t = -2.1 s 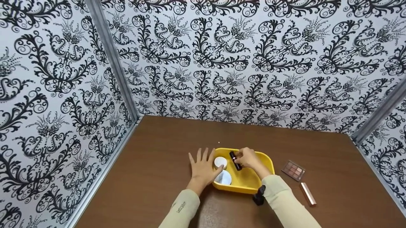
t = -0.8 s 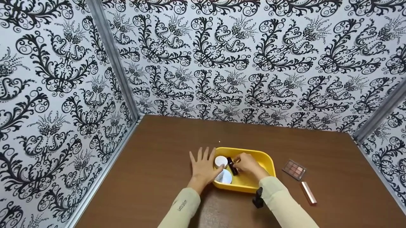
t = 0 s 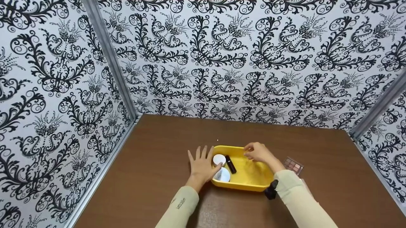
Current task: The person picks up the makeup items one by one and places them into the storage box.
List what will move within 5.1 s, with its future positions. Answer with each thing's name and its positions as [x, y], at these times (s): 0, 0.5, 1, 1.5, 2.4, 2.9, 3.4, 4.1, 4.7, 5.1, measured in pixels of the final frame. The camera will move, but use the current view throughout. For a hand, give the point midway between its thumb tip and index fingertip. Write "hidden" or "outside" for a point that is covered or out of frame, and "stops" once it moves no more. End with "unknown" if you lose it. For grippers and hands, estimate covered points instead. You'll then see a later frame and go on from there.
right hand: [245, 155] [268, 148] [293, 156] [305, 167] [307, 183] [305, 187] [305, 189] [307, 188] [308, 184] [307, 183]

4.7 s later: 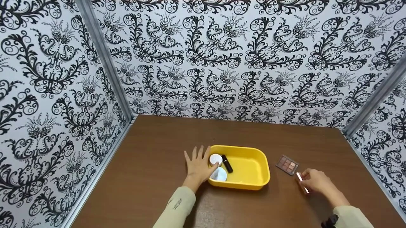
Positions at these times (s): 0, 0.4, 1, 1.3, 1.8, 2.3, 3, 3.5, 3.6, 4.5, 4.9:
rose-gold lipstick tube: [302, 183] [300, 181] [297, 175] [294, 171] [285, 165] [275, 160] [258, 157] [248, 159] [245, 161] [232, 163] [231, 163]
right hand: [303, 182] [302, 180] [298, 174] [296, 171] [287, 165] [276, 159] [259, 157] [247, 159] [245, 161] [233, 164] [237, 160]

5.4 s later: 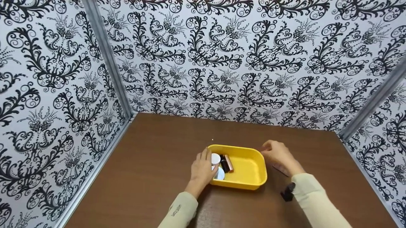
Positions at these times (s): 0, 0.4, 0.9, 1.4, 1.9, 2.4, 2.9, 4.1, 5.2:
eyeshadow palette: [284, 167] [284, 167] [284, 167] [283, 165] [283, 166] [284, 165] [283, 165] [269, 151] [244, 163]
right hand: [264, 152] [286, 158] [291, 165] [289, 168] [290, 168] [291, 168] [290, 166] [277, 149] [249, 157]

